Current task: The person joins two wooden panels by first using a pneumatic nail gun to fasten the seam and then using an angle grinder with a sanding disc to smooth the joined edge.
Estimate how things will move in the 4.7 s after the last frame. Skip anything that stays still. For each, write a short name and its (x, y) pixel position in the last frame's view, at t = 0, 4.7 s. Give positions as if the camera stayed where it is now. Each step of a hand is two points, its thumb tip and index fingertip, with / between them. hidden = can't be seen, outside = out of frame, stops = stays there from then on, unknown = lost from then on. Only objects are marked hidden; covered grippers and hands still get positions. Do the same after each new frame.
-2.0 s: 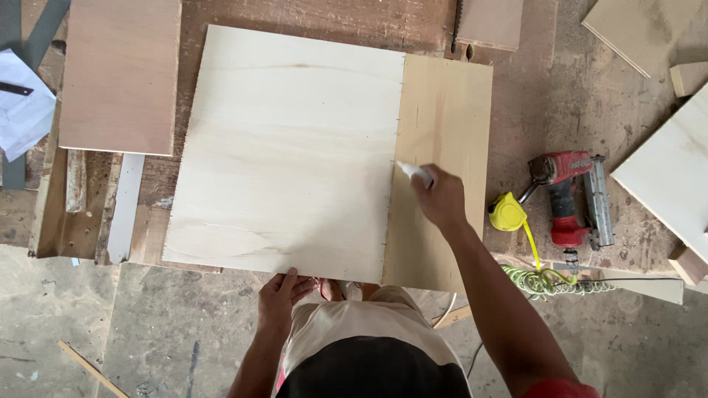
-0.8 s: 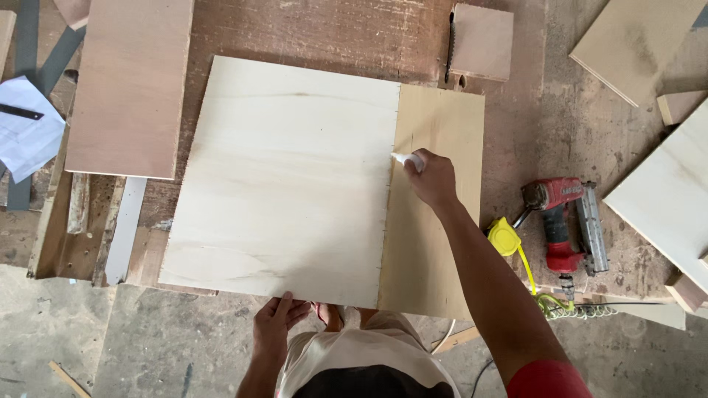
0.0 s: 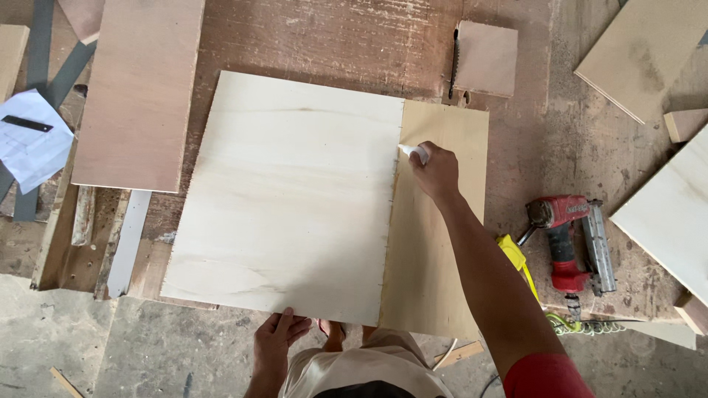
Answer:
small white glue bottle: (417, 153) (611, 180)

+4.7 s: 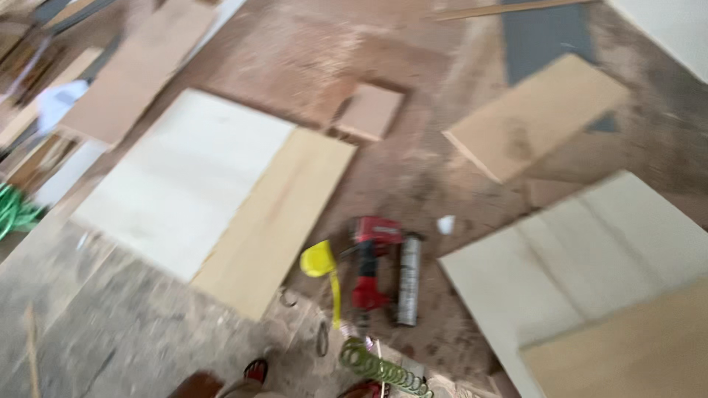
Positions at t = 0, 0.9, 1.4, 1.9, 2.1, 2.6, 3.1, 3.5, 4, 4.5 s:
blue and gray angle grinder with sanding disc: hidden outside outside outside outside (153, 377) (161, 317) (166, 313) stops

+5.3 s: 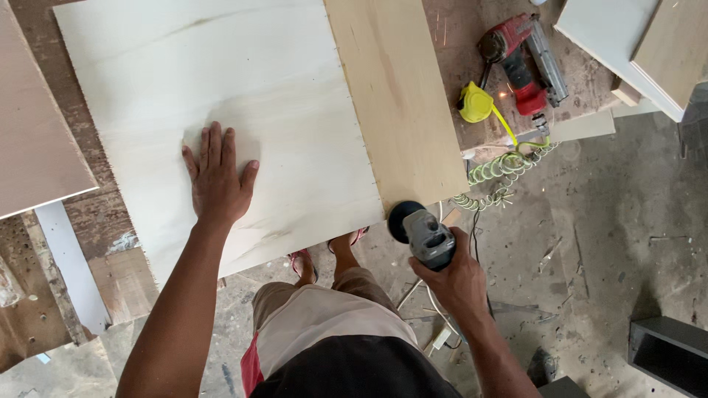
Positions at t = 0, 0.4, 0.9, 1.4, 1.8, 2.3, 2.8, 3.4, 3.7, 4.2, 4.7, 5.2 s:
blue and gray angle grinder with sanding disc: (435, 250) (427, 248) (419, 236) (413, 236) (430, 228) (403, 192) (420, 191) (410, 185) (407, 221) (410, 201) (399, 152) (391, 141)
left hand: (256, 167)/(230, 137) (256, 167)/(231, 137) (256, 167)/(231, 138) (256, 167)/(231, 137) (257, 167)/(232, 138) (256, 167)/(232, 138) (256, 167)/(234, 137) (255, 165)/(233, 137) (255, 165)/(232, 136) (253, 165)/(234, 136) (242, 160)/(233, 138) (242, 160)/(234, 138)
right hand: (409, 265)/(447, 236) (402, 264)/(440, 234) (398, 254)/(433, 223) (391, 255)/(426, 222) (407, 244)/(445, 215) (384, 212)/(417, 182) (399, 208)/(435, 180) (388, 205)/(424, 176) (387, 242)/(422, 213) (390, 220)/(424, 193) (381, 178)/(411, 144) (375, 166)/(404, 133)

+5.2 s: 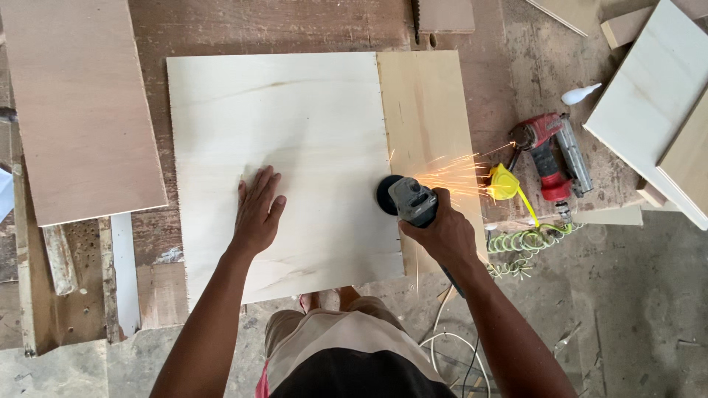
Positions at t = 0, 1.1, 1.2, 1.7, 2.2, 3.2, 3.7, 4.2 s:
blue and gray angle grinder with sanding disc: (419, 209) (432, 234) (435, 232) (417, 150) (419, 151) (416, 105) (407, 105) (416, 76)
right hand: (401, 229)/(432, 204) (413, 252)/(444, 224) (415, 247)/(448, 220) (398, 167)/(432, 142) (401, 170)/(431, 146) (397, 120)/(431, 96) (389, 122)/(419, 98) (397, 88)/(431, 66)

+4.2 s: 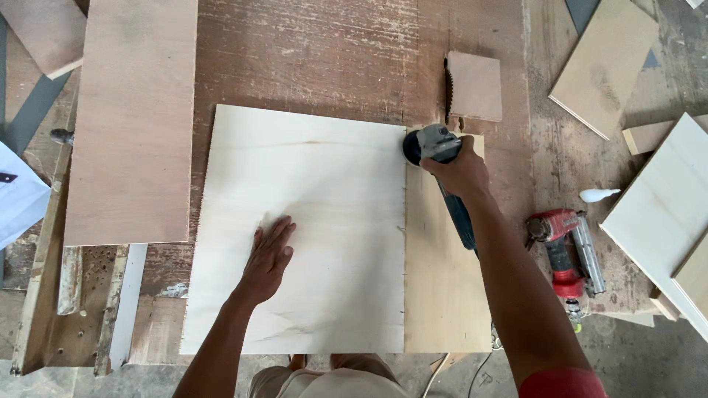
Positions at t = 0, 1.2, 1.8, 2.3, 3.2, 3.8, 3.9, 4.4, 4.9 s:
blue and gray angle grinder with sanding disc: (442, 157) (438, 160) (440, 149) (436, 147) (430, 144) (431, 224) (434, 243) (429, 333) (432, 259)
right hand: (423, 166)/(458, 149) (419, 168)/(453, 151) (421, 156)/(458, 137) (413, 155)/(456, 129) (410, 152)/(449, 128) (408, 238)/(446, 220) (413, 257)/(450, 239) (405, 344)/(444, 324) (410, 271)/(447, 254)

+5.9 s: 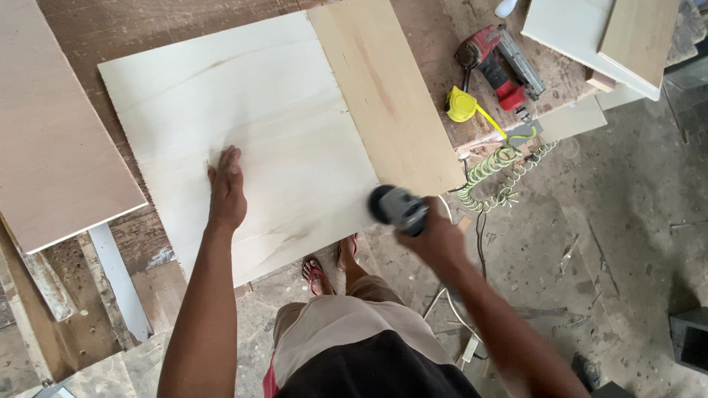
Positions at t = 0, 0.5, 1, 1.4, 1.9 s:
blue and gray angle grinder with sanding disc: (410, 218) (446, 217) (414, 212) (375, 136) (334, 20)
left hand: (236, 170)/(240, 155) (238, 170)/(241, 157) (261, 179)/(240, 155) (268, 191)/(243, 166) (338, 258)/(303, 213)
right hand: (395, 244)/(422, 213) (424, 236)/(456, 213) (395, 231)/(425, 204) (362, 157)/(390, 129) (324, 39)/(350, 3)

